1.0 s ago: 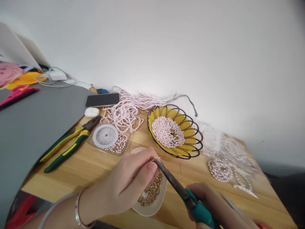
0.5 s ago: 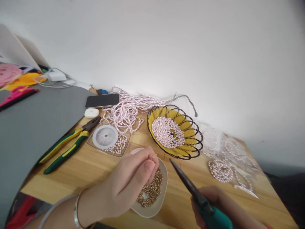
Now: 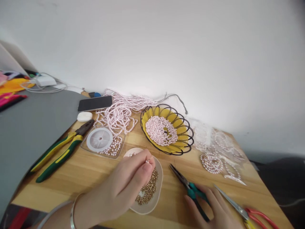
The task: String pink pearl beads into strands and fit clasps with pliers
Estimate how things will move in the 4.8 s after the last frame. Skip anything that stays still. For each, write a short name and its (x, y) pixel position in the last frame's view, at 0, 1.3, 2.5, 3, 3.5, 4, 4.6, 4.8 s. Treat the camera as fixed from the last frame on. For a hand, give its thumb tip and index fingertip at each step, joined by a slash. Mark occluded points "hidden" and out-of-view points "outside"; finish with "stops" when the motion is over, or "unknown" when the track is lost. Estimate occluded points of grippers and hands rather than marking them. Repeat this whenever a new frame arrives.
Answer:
teal-handled needle-nose pliers: (193, 190) (192, 200) stops
pink pearl strand with gold clasp: (148, 162) (149, 158) (156, 169) (157, 171) (157, 169) (158, 170) stops
left hand: (151, 160)/(144, 182) (153, 159)/(147, 176) (158, 167)/(147, 187) (159, 171)/(146, 186) (158, 170)/(151, 189) (158, 172)/(146, 187) (159, 174)/(147, 188) (158, 174)/(149, 189)
right hand: (186, 194)/(192, 184) (162, 155)/(161, 161) (170, 162)/(167, 164) (165, 167)/(163, 175) (166, 164)/(162, 175) (165, 166)/(164, 176) (165, 168)/(165, 177) (166, 171)/(166, 178)

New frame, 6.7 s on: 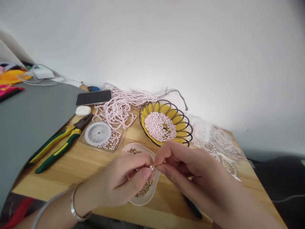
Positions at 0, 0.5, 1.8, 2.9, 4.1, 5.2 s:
pink pearl strand with gold clasp: (152, 167) (152, 172) (148, 168) (138, 167) (136, 168) (133, 170)
left hand: (152, 169)/(143, 184) (154, 171)/(139, 189) (151, 171)/(149, 175) (146, 169)/(149, 166) (146, 170)/(148, 171) (145, 172)/(146, 171)
right hand: (159, 166)/(159, 177) (160, 169)/(156, 178) (154, 165)/(155, 176) (151, 161)/(152, 174) (152, 164)/(153, 176) (153, 163)/(151, 174)

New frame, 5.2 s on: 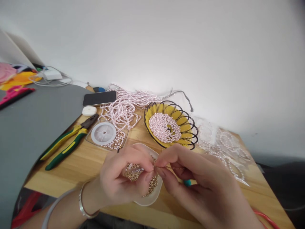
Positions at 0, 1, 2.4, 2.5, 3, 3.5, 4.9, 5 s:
pink pearl strand with gold clasp: (141, 170) (149, 164) (156, 163) (155, 164) (154, 167) (152, 168) (158, 171) (159, 172)
left hand: (152, 172)/(155, 171) (155, 164)/(155, 164) (158, 167)/(159, 175) (158, 165)/(157, 174) (159, 170)/(154, 180) (158, 171)/(158, 176) (156, 171)/(151, 184) (155, 170)/(153, 183)
right hand: (161, 164)/(160, 174) (162, 164)/(163, 180) (167, 165)/(165, 173) (167, 166)/(165, 173) (165, 166)/(166, 177) (167, 169)/(169, 178) (168, 170)/(170, 181) (168, 171)/(172, 182)

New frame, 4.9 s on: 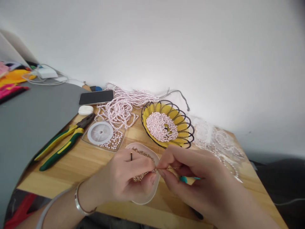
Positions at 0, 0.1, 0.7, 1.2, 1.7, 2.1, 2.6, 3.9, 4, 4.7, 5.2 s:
pink pearl strand with gold clasp: (154, 170) (154, 170) (153, 170) (154, 170) (154, 168) (154, 168) (154, 172) (156, 175) (155, 175) (157, 177) (153, 171)
left hand: (151, 169)/(147, 182) (151, 169)/(148, 182) (151, 168)/(151, 177) (152, 168)/(153, 174) (154, 169)/(156, 173) (153, 168)/(154, 173) (153, 171)/(147, 180) (155, 177)/(151, 184) (155, 177)/(151, 184) (155, 176)/(148, 187) (157, 174)/(156, 175)
right hand: (163, 169)/(165, 179) (164, 169)/(167, 180) (163, 167)/(157, 170) (162, 166)/(158, 173) (162, 165)/(158, 171) (163, 166)/(159, 174) (162, 171)/(159, 178) (159, 172)/(159, 179) (160, 171)/(159, 179) (165, 176)/(165, 185) (167, 172)/(163, 178)

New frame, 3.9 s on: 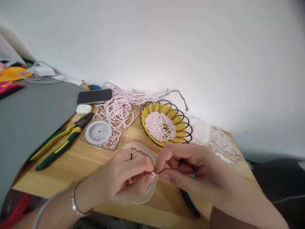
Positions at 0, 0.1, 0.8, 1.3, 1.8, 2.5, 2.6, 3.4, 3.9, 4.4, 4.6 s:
pink pearl strand with gold clasp: (153, 174) (153, 174) (155, 176) (151, 170) (150, 167) (152, 165) (155, 167) (150, 165) (164, 151) (172, 154) (173, 160)
left hand: (152, 177)/(149, 183) (153, 176)/(148, 184) (153, 176)/(146, 187) (155, 173)/(154, 175) (153, 168)/(156, 167) (152, 168)/(155, 167) (153, 170)/(157, 169) (154, 170)/(156, 167) (150, 157)/(154, 157) (149, 158)/(154, 159) (155, 166)/(159, 164)
right hand: (157, 171)/(156, 178) (158, 171)/(157, 178) (163, 175)/(163, 184) (165, 171)/(161, 178) (164, 164)/(162, 171) (165, 165)/(164, 170) (163, 165)/(163, 172) (162, 162)/(162, 168) (209, 142)/(209, 146) (228, 142)/(224, 147) (221, 149)/(220, 155)

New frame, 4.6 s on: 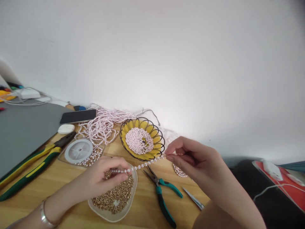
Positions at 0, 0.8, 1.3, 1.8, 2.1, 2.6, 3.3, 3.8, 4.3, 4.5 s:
pink pearl strand with gold clasp: (139, 167) (145, 164) (143, 170) (139, 168) (133, 169) (131, 171) stops
left hand: (127, 175)/(131, 174) (142, 171)/(146, 165) (140, 174)/(144, 171) (143, 169)/(141, 167) (142, 171)/(138, 170) (140, 175)/(139, 172) (140, 179)/(138, 177) (142, 179)/(139, 176) (144, 176)/(141, 176) (143, 172)/(141, 172)
right hand: (165, 153)/(166, 158) (153, 158)/(152, 163) (152, 162)/(154, 169) (146, 164)/(147, 170) (145, 166)/(145, 173) (146, 169)/(148, 178) (147, 172)/(148, 183) (148, 173)/(148, 183) (147, 171)/(147, 181) (147, 170)/(146, 178)

